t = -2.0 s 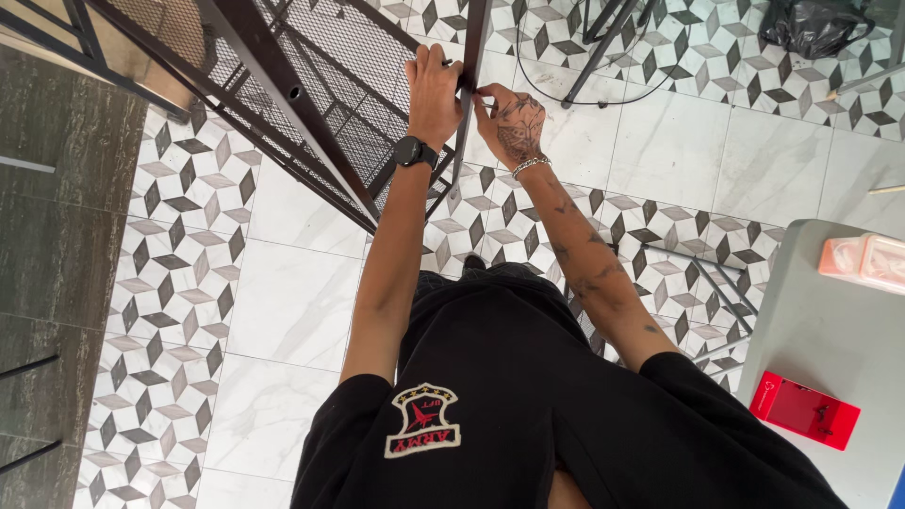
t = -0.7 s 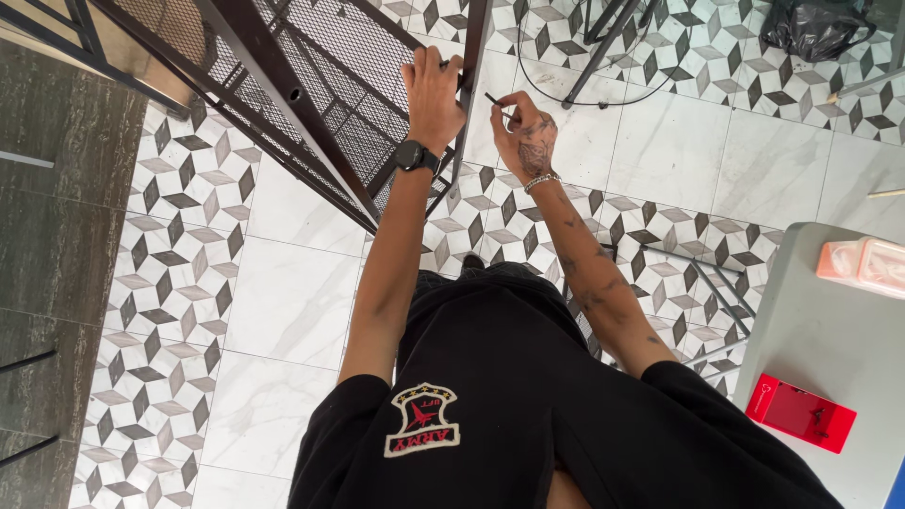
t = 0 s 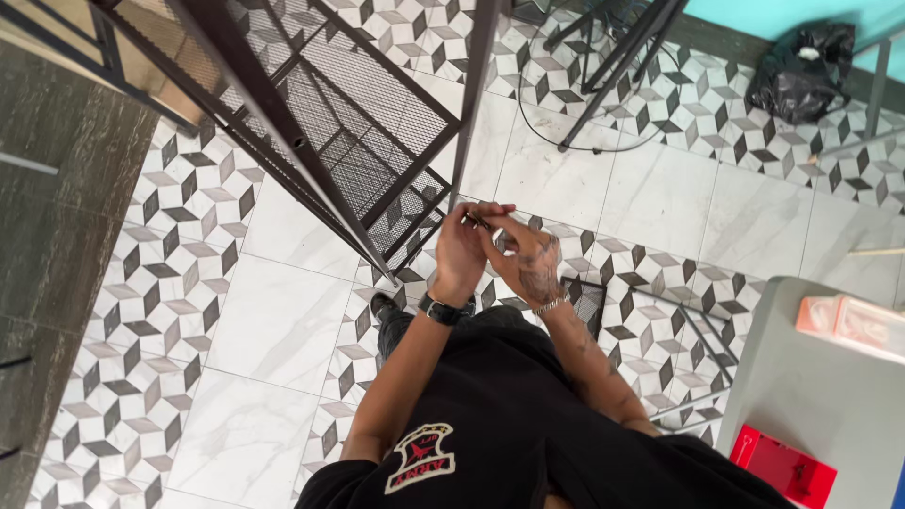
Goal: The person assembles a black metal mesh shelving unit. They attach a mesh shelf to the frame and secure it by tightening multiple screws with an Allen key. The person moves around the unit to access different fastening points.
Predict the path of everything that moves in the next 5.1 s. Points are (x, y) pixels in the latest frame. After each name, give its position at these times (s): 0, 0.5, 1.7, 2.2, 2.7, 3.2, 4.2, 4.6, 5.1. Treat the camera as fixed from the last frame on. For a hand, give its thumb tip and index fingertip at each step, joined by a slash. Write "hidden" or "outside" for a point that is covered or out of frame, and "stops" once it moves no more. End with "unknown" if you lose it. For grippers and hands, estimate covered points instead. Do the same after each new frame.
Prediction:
Allen key: (481, 222) (427, 283) (248, 186) (232, 146) (187, 145) hidden hidden hidden hidden
left hand: (460, 205)/(484, 213) (424, 258)/(439, 268) (108, 154)/(116, 163) outside outside outside outside outside outside
right hand: (482, 230)/(486, 213) (417, 288)/(423, 267) (245, 183)/(252, 190) (232, 133)/(239, 133) (174, 131)/(197, 143) (55, 22)/(119, 28) (160, 39)/(165, 43) (169, 48)/(164, 47) (197, 94)/(192, 94)

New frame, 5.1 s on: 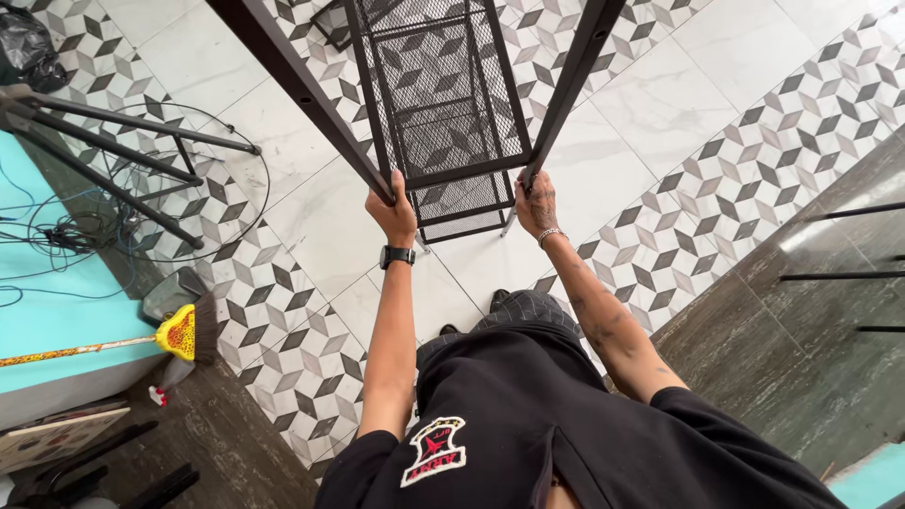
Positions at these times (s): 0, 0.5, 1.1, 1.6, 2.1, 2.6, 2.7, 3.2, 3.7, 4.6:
Allen key: hidden (546, 178) (557, 198) (532, 222) (537, 229) (534, 192) (536, 186) (537, 183) (535, 183) (534, 192)
left hand: (394, 171)/(401, 194) (401, 165)/(403, 172) (406, 178)/(377, 169) (395, 206)/(374, 189) (443, 228)/(435, 214) (502, 202)/(492, 174) (512, 195)/(508, 160) (513, 174)/(530, 146) (526, 175)/(533, 149) (534, 175)/(529, 157)
right hand: (519, 182)/(523, 180) (531, 188)/(545, 165) (556, 194)/(550, 183) (541, 229)/(540, 215) (539, 236)/(536, 228) (538, 198)/(538, 194) (537, 198)/(538, 194) (540, 190)/(540, 186) (536, 190)/(536, 186) (529, 204)/(531, 184)

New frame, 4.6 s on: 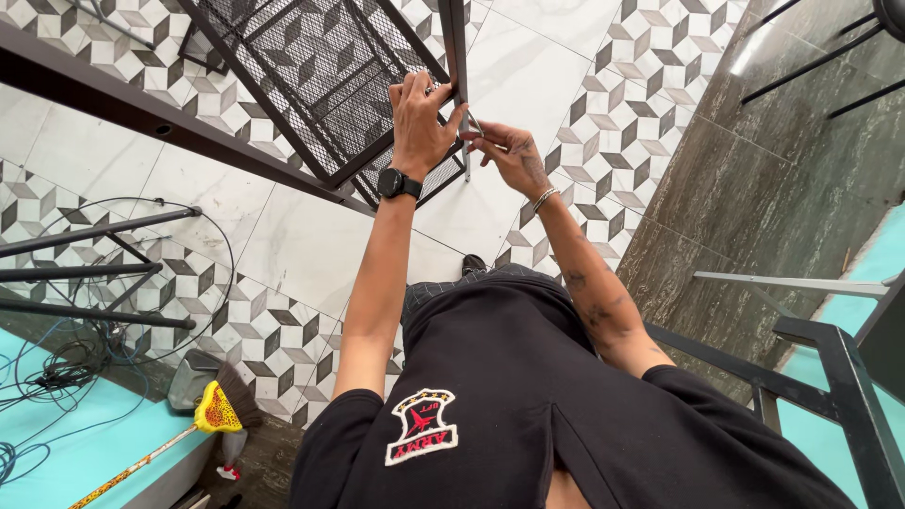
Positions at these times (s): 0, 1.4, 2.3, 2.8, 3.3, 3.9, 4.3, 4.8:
left hand: (467, 107)/(455, 91) (452, 108)/(454, 86) stops
right hand: (476, 139)/(469, 118) (489, 128)/(468, 132) (491, 122)/(477, 113) (491, 127)/(478, 132) (478, 135)/(469, 130) (487, 127)/(474, 130) (477, 127)/(476, 123) (497, 126)/(476, 125)

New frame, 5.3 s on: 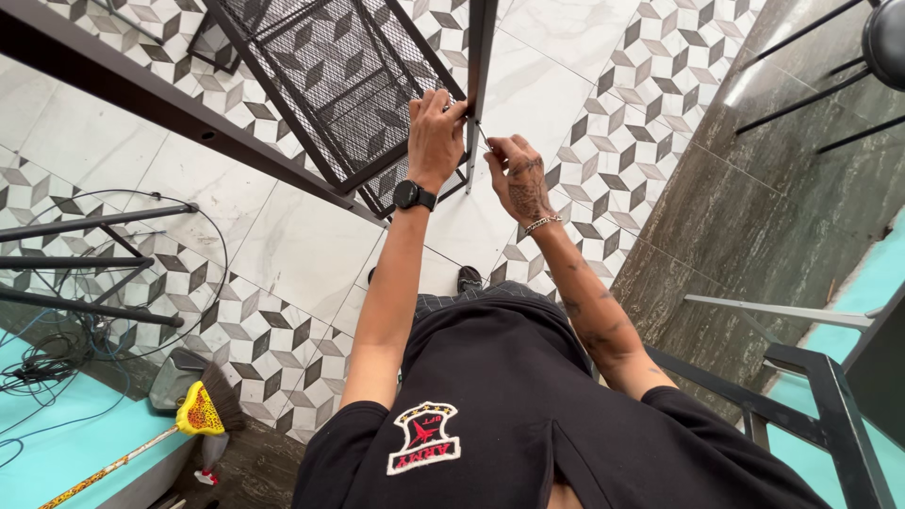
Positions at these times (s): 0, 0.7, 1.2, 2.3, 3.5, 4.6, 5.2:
left hand: (464, 119)/(469, 103) (455, 139)/(448, 131) (454, 111)/(447, 145) (463, 108)/(457, 137) stops
right hand: (487, 156)/(488, 143) (498, 144)/(484, 139) (490, 143)/(486, 131) (508, 137)/(483, 136) (493, 147)/(493, 138) (490, 154)/(491, 141) (489, 145)/(491, 139)

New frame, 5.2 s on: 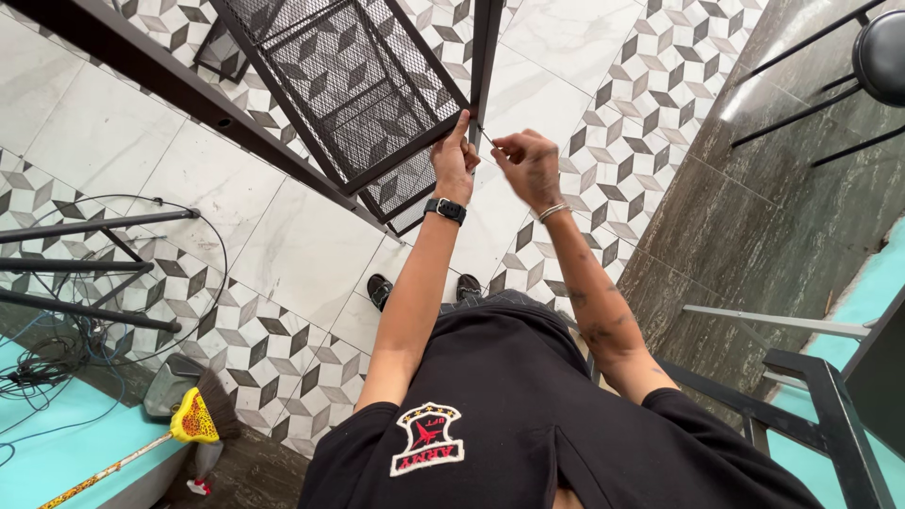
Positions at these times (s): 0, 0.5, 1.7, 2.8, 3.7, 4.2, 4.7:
right hand: (491, 149)/(493, 144) (508, 149)/(492, 140) (499, 153)/(486, 145) (509, 147)/(489, 140) (497, 155)/(487, 144) (488, 152)/(489, 140) (510, 147)/(487, 141)

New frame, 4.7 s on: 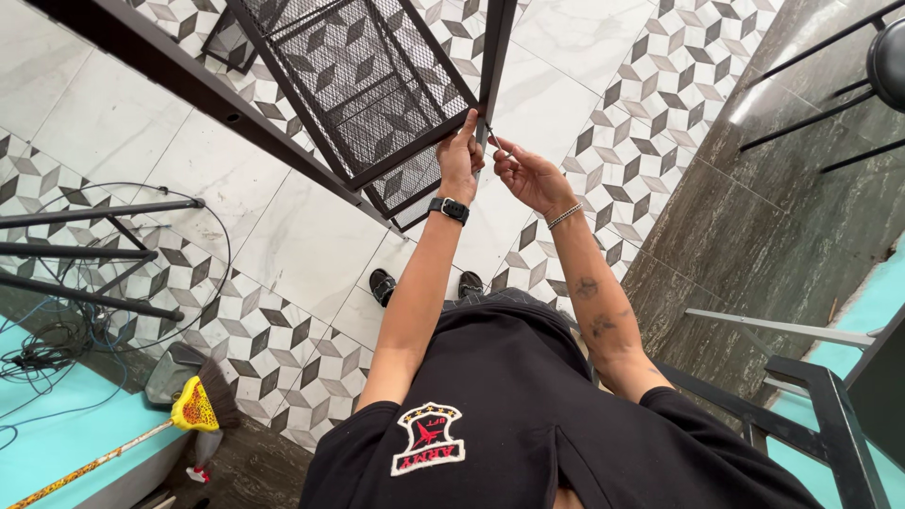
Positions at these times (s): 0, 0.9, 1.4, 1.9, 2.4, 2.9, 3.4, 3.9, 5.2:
right hand: (518, 146)/(495, 140) (502, 155)/(495, 137) (488, 126)/(485, 143) stops

